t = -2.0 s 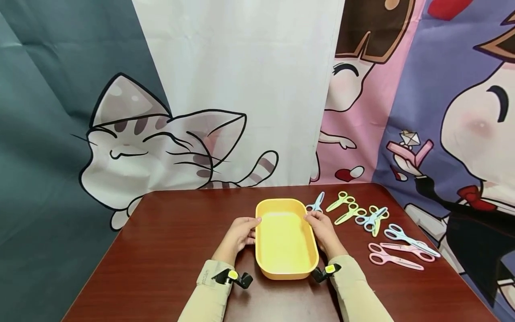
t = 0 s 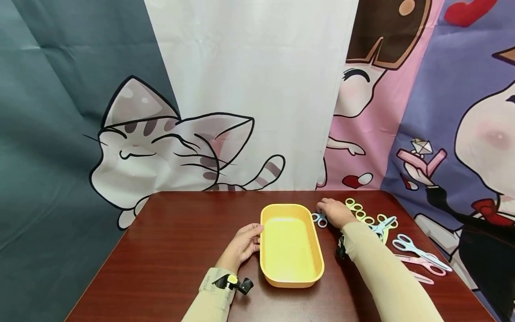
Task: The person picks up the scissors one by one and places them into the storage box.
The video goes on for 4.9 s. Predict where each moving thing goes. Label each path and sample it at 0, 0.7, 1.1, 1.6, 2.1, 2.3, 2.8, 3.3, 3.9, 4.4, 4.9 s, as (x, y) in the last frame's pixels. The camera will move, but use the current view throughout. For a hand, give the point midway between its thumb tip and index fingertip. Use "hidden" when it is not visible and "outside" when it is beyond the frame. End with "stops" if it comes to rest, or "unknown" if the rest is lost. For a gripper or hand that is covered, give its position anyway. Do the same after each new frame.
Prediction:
light blue scissors: (321, 217) (321, 215) (318, 204) (301, 195) (283, 215) (282, 221) (277, 227) (276, 231) stops
light green scissors: (365, 217) (365, 217) (365, 217) (365, 217) (365, 217) (365, 217) (365, 217) (365, 217) (365, 217) (365, 217) (348, 230)
right hand: (322, 213) (322, 214) (321, 205) (301, 199) (284, 218) (286, 223) (284, 228) (283, 228) (318, 208) (352, 223) (353, 224)

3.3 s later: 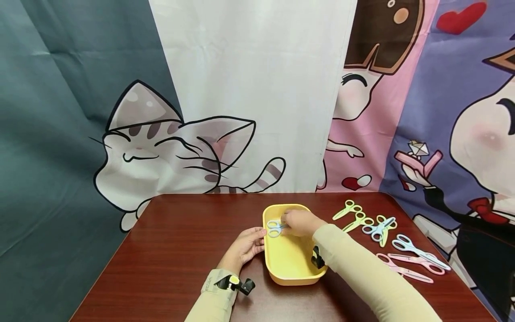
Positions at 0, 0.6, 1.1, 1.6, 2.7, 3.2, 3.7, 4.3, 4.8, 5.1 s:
light green scissors: (358, 222) (358, 222) (358, 222) (350, 224) (320, 206) (284, 221) (285, 233) (283, 238) stops
right hand: (284, 229) (319, 209) (352, 224) (353, 224) (318, 210) (287, 225) (289, 235) (288, 237) (283, 237) (284, 238)

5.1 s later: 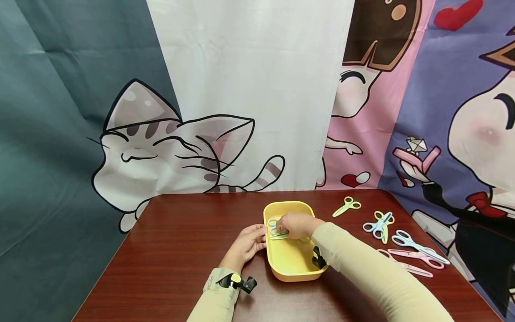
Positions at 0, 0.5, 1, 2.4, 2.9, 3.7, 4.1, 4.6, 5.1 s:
light green scissors: (286, 237) (286, 236) (287, 236) (289, 236) (290, 237) (296, 242) stops
light blue scissors: (378, 224) (378, 224) (378, 224) (378, 224) (378, 224) (378, 224) (378, 224) (378, 224) (387, 232)
right hand: (284, 236) (284, 236) (283, 236) (283, 237) (284, 238) (282, 229) (306, 207) (365, 212) (377, 221)

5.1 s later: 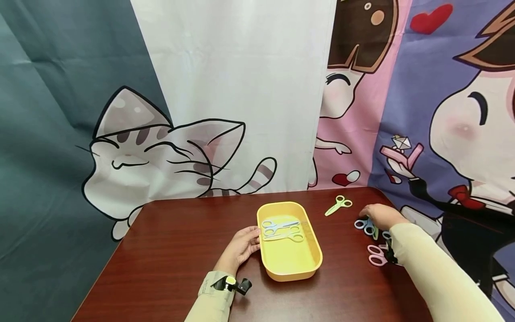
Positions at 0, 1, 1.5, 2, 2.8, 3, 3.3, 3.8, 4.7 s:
light blue scissors: (368, 224) (357, 219) (331, 212) (299, 208) (278, 242) (280, 248) stops
right hand: (367, 218) (365, 224) (337, 216) (304, 213) (284, 244) (285, 248) stops

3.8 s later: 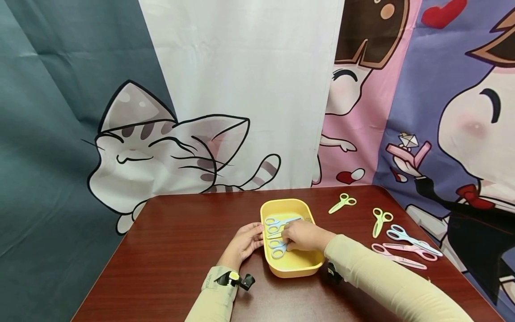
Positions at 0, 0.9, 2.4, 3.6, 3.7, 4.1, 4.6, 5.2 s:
pink scissors: (412, 249) (412, 249) (412, 249) (395, 246) (393, 243) (379, 237) (343, 220) (301, 221)
right hand: (287, 249) (287, 246) (365, 230) (400, 248) (399, 247) (385, 240) (345, 223) (307, 223)

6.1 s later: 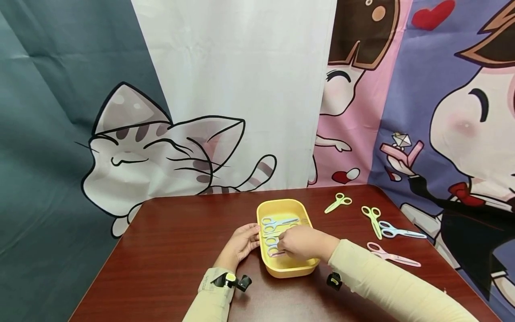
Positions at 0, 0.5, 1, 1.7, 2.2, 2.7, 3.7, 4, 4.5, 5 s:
pink scissors: (281, 253) (283, 261) (283, 261) (284, 257) (286, 257) (292, 255) stops
light green scissors: (338, 202) (338, 202) (338, 202) (338, 202) (338, 202) (338, 202) (337, 203) (334, 207) (324, 204) (285, 198)
right hand: (284, 254) (282, 260) (284, 259) (287, 259) (286, 255) (302, 219) (334, 207) (334, 209) (328, 205) (290, 200)

